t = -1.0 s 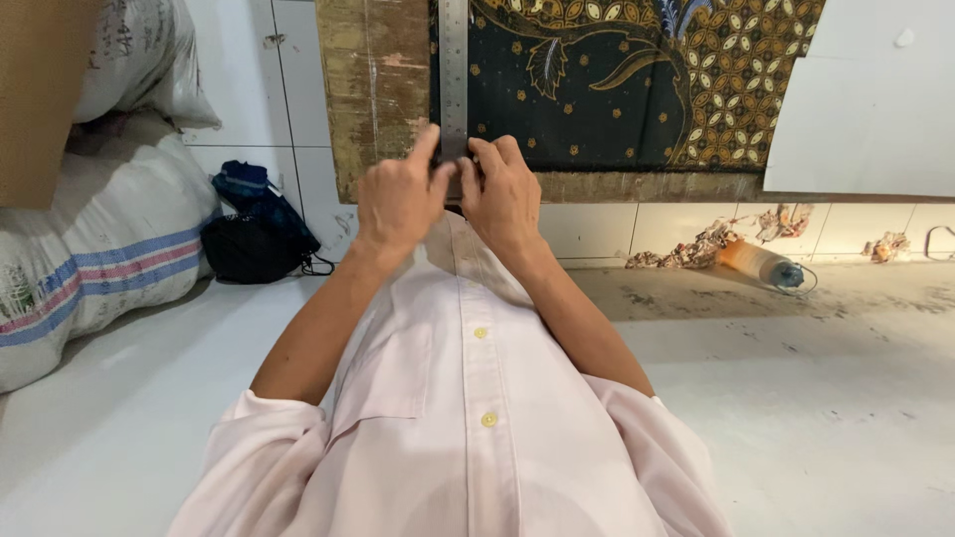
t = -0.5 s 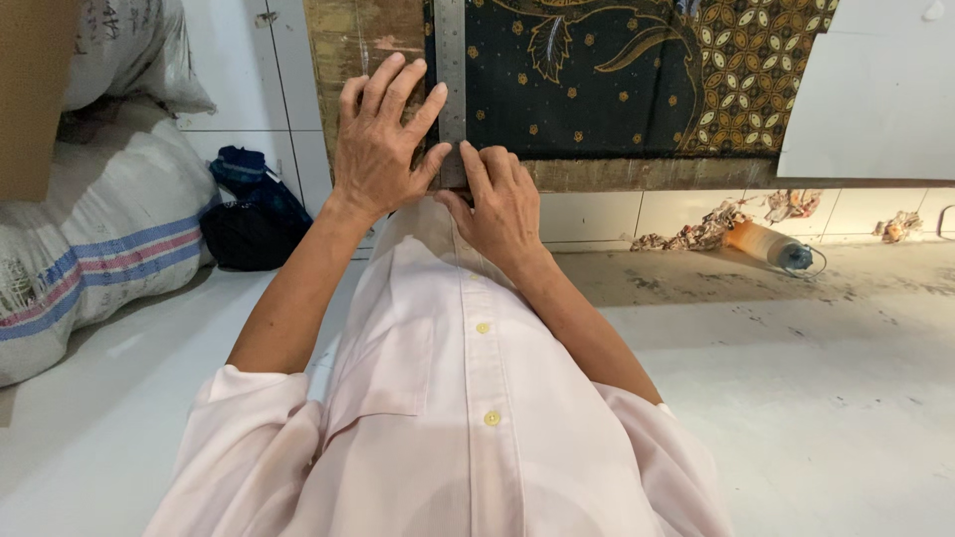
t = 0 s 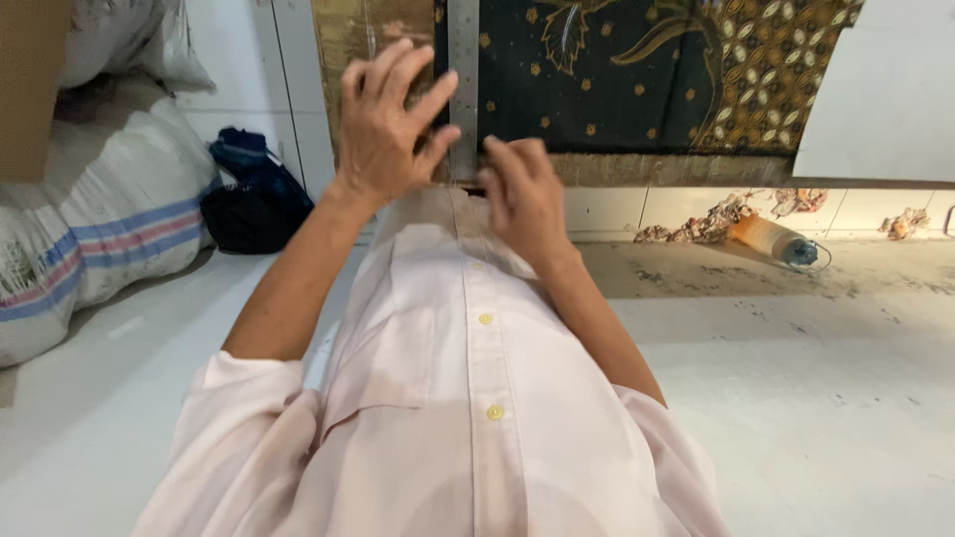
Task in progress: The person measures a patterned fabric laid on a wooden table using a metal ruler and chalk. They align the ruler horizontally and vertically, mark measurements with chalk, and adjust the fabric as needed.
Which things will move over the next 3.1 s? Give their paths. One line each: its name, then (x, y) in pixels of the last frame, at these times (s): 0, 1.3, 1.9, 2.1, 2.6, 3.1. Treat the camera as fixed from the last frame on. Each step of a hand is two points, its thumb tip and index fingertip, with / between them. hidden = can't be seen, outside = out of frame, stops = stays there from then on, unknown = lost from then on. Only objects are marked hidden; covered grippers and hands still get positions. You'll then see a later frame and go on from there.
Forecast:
long metal ruler: (463, 81) outside outside outside outside outside
left hand: (460, 129)/(454, 73) outside outside outside outside outside
right hand: (486, 175)/(490, 141) (461, 187)/(463, 154) stops

